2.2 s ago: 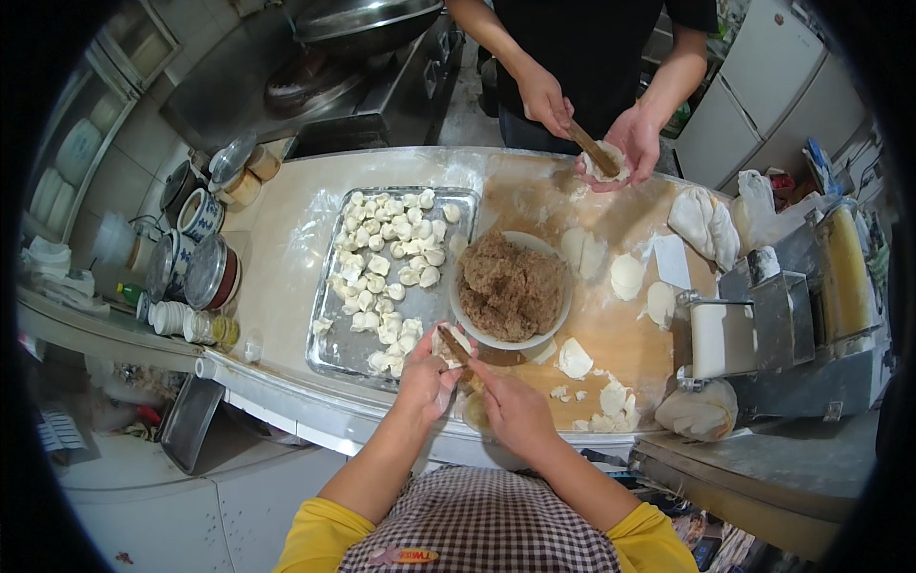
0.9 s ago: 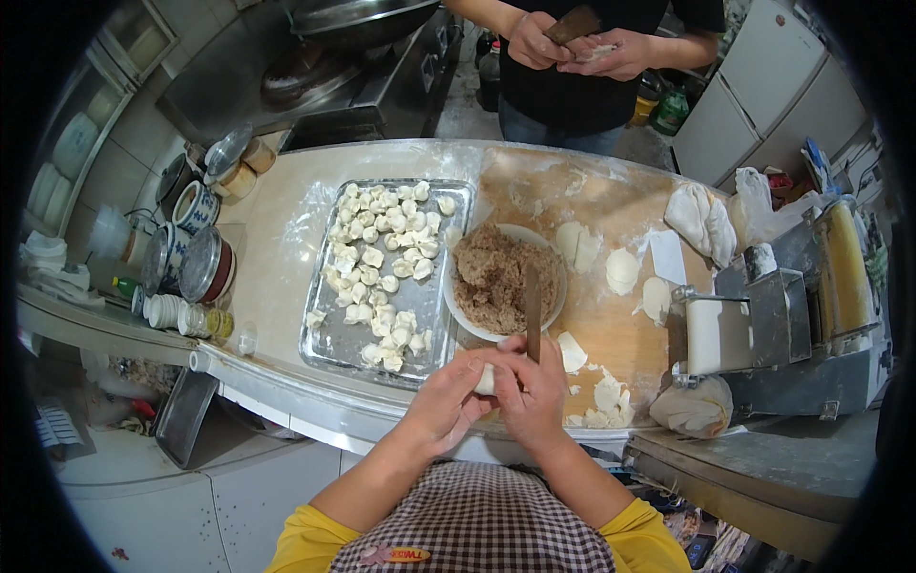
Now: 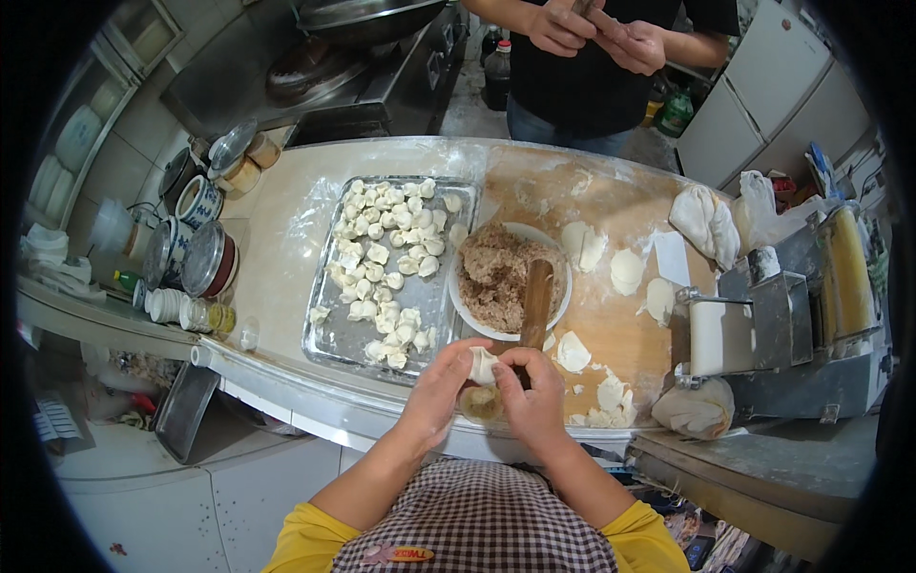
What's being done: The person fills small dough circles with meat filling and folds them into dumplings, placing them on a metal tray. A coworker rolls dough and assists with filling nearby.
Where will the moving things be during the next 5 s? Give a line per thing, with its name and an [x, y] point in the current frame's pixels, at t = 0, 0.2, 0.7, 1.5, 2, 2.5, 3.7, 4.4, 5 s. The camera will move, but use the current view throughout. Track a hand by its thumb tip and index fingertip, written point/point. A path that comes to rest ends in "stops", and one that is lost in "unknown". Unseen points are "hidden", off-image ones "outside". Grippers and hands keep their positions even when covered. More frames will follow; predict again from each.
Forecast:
wooden filling spatula: [537, 308] [526, 320] [519, 357] [591, 310] [572, 324] [505, 323] [481, 344] [465, 362] [550, 320]
dumpling wrapper with filling: [482, 367] [489, 389] [498, 419] hidden hidden hidden hidden hidden hidden
dumpling wrapper with filling: [572, 352] [572, 352] [572, 352] [557, 353] [507, 365] [466, 339] [464, 337] [446, 337] [488, 369]
left hand: [466, 351]/[483, 351] [481, 382]/[483, 375] [496, 413]/[493, 409] [527, 389]/[534, 353] [488, 349]/[506, 345] [455, 333]/[466, 319] [467, 346]/[475, 316] [444, 353]/[446, 317] [496, 372]/[503, 356]
right hand: [494, 368]/[500, 362] [496, 383]/[499, 381] [506, 413]/[507, 407] [554, 362]/[563, 347] [559, 375]/[549, 352] [521, 353]/[512, 332] [503, 382]/[494, 349] [491, 402]/[477, 369] [506, 373]/[515, 364]

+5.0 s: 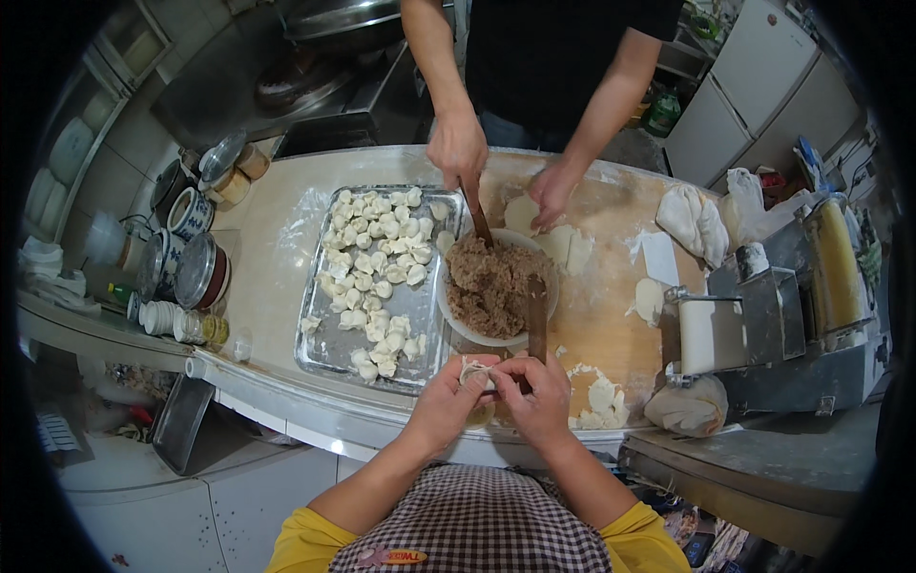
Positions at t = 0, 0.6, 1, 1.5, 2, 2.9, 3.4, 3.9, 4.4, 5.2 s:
wooden filling spatula: [537, 324] [494, 324] [497, 317] [521, 322] [532, 342] [526, 330] [515, 332] [471, 351] [470, 348] [468, 343]
dumpling wrapper with filling: [477, 374] [477, 376] [473, 381] [477, 385] [447, 393] [316, 352] stops
dumpling wrapper with filling: [530, 346] [530, 346] [530, 346] hidden hidden [498, 401] [445, 346] [453, 342] stops
left hand: [485, 376]/[492, 361] [477, 371]/[500, 378] [457, 360]/[481, 367] [473, 380]/[473, 373] [436, 385]/[442, 375] [510, 400]/[512, 375] [439, 346]/[447, 332] [457, 349]/[467, 327] [459, 348]/[464, 315] [458, 348]/[462, 317]
right hand: [495, 377]/[504, 368] [482, 380]/[472, 359] [481, 369]/[479, 346] [490, 384]/[490, 377] [510, 390]/[509, 379] [526, 386]/[522, 374] [536, 363]/[528, 338] [493, 384]/[485, 354] [493, 378]/[483, 353] [496, 371]/[485, 346]

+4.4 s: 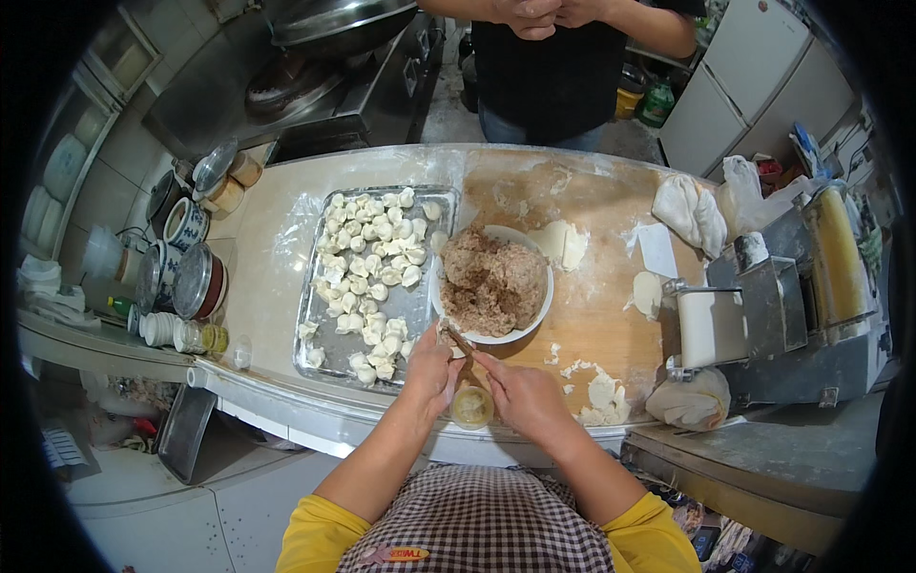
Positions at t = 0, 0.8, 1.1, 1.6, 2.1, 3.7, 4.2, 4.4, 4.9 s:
wooden filling spatula: [467, 348] [465, 343] [460, 355] [447, 365] [448, 359] [521, 313] [516, 323] [516, 342] [482, 395]
dumpling wrapper with filling: [451, 340] [450, 342] [440, 347] [429, 349] [429, 340] [459, 378] [481, 402] [487, 416] [467, 449]
left hand: [456, 348]/[460, 315] [455, 349]/[458, 317] [443, 357]/[445, 322] [427, 355]/[432, 326] [407, 322]/[429, 310] [450, 358]/[472, 361] [479, 393]/[480, 386] [486, 414]/[486, 410] [457, 430]/[460, 420]
right hand: [491, 378]/[480, 353] [493, 370]/[482, 346] [489, 378]/[473, 352] [478, 402]/[458, 369] [475, 402]/[462, 370] [480, 373]/[477, 356] [492, 390]/[496, 387] [498, 414]/[502, 409] [487, 442]/[482, 430]

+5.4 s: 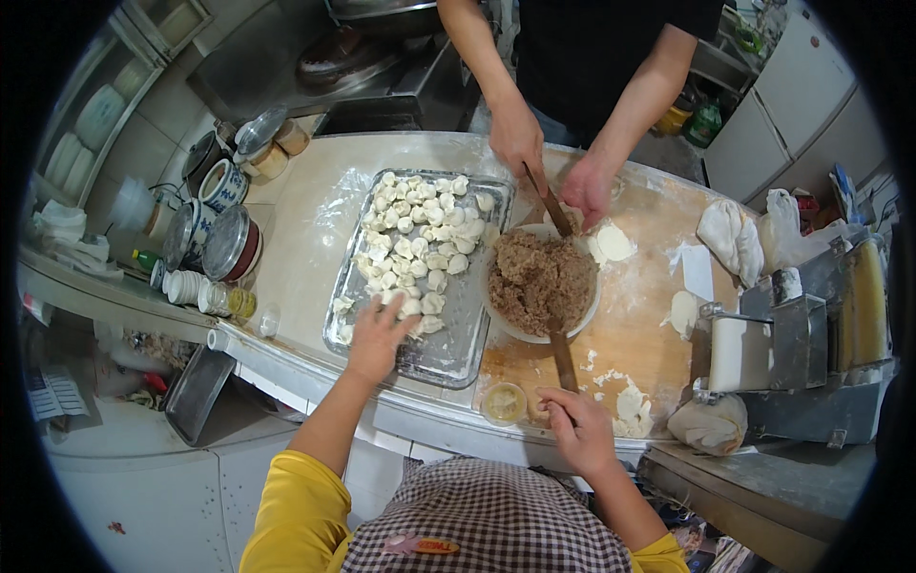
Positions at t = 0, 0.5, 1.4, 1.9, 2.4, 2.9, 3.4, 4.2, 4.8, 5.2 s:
wooden filling spatula: [563, 358] [628, 346] [619, 366] [658, 320] [661, 331] [603, 350] [621, 372] [648, 312] [639, 375] [624, 359]
stack of round dough wrappers: [684, 312] [684, 312] [684, 312] [684, 312] [658, 317] [619, 327] [620, 327] [610, 321] [579, 372] [579, 372]
dumpling wrapper with filling: hidden hidden hidden hidden hidden hidden hidden hidden [608, 384] [569, 388]
left hand: [395, 341]/[419, 322] [425, 377]/[427, 371] [432, 370]/[433, 369] [403, 370]/[405, 371] [403, 372]/[406, 374] [402, 369]/[405, 372] [412, 373]/[415, 377] [414, 388]/[419, 394] [449, 380]/[459, 384] [558, 380]/[565, 373]
right hand: [553, 406]/[544, 392] [607, 390]/[595, 375] [627, 397]/[629, 382] [647, 345]/[663, 329] [656, 353]/[670, 324] [623, 377]/[615, 363] [620, 404]/[626, 379] [604, 342]/[628, 328] [618, 387]/[610, 381] [608, 391]/[594, 381]

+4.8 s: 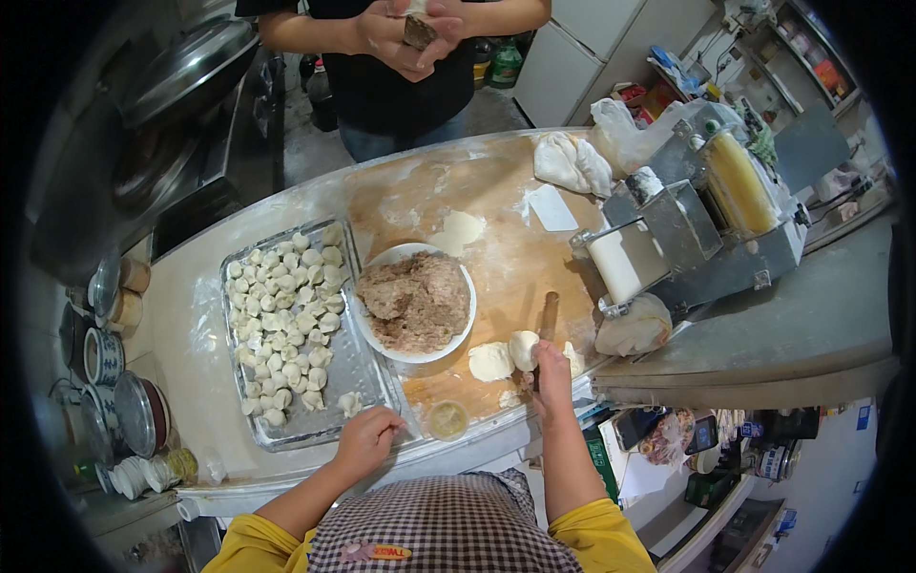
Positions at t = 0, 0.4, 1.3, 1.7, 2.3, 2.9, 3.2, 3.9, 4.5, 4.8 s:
wooden filling spatula: [547, 327] [525, 328] [552, 357] [537, 361] [440, 349] [419, 334] [416, 346] [407, 362] stops
dumpling wrapper with filling: [524, 350] [492, 377] [463, 382] [459, 384] [400, 391] [383, 373] [384, 358] [395, 362] [389, 358] [387, 359]
left hand: [390, 428]/[400, 426] [480, 377]/[481, 366] [459, 378]/[471, 364] [452, 373]/[466, 368] [392, 381]/[402, 375] [371, 364]/[382, 361] [374, 358]/[381, 347] [395, 368]/[395, 337] stops
right hand: [535, 347]/[524, 346] [528, 361]/[510, 360] [539, 388]/[548, 355] [528, 386]/[522, 375] [454, 381]/[452, 341] [430, 361]/[420, 337] [443, 371]/[426, 347] [437, 387]/[422, 363] [425, 388]/[411, 366] [427, 387]/[413, 360]

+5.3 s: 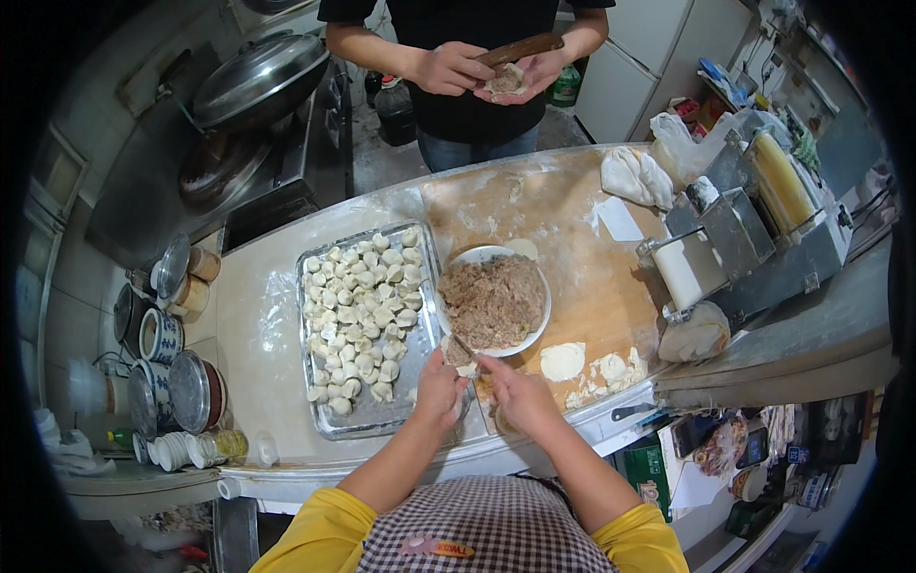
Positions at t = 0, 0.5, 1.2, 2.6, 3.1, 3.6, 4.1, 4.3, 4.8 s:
wooden filling spatula: [472, 354] [454, 381] [545, 341] [556, 343] [514, 387] [585, 332] [594, 333] [573, 328] [588, 338]
dumpling wrapper with filling: [458, 354] [441, 357] [497, 387] [506, 400] [498, 444] [418, 347] stops
round dough wrapper: hidden hidden hidden hidden hidden [560, 360] [573, 360] [560, 376] [549, 394]
left hand: [458, 369]/[460, 337] [437, 373]/[438, 336] [502, 403]/[505, 368] [498, 390]/[504, 382] [494, 438]/[497, 432] [425, 411]/[434, 387] [492, 412]/[501, 393] [525, 370]/[532, 364] [546, 381]/[553, 374]
right hand: [491, 385]/[482, 359] [479, 416]/[465, 387] [512, 393]/[513, 385] [520, 396]/[523, 392] [506, 441]/[509, 434] [568, 369]/[573, 359] [569, 372]/[578, 367] [559, 380]/[563, 374] [573, 376]/[566, 369]

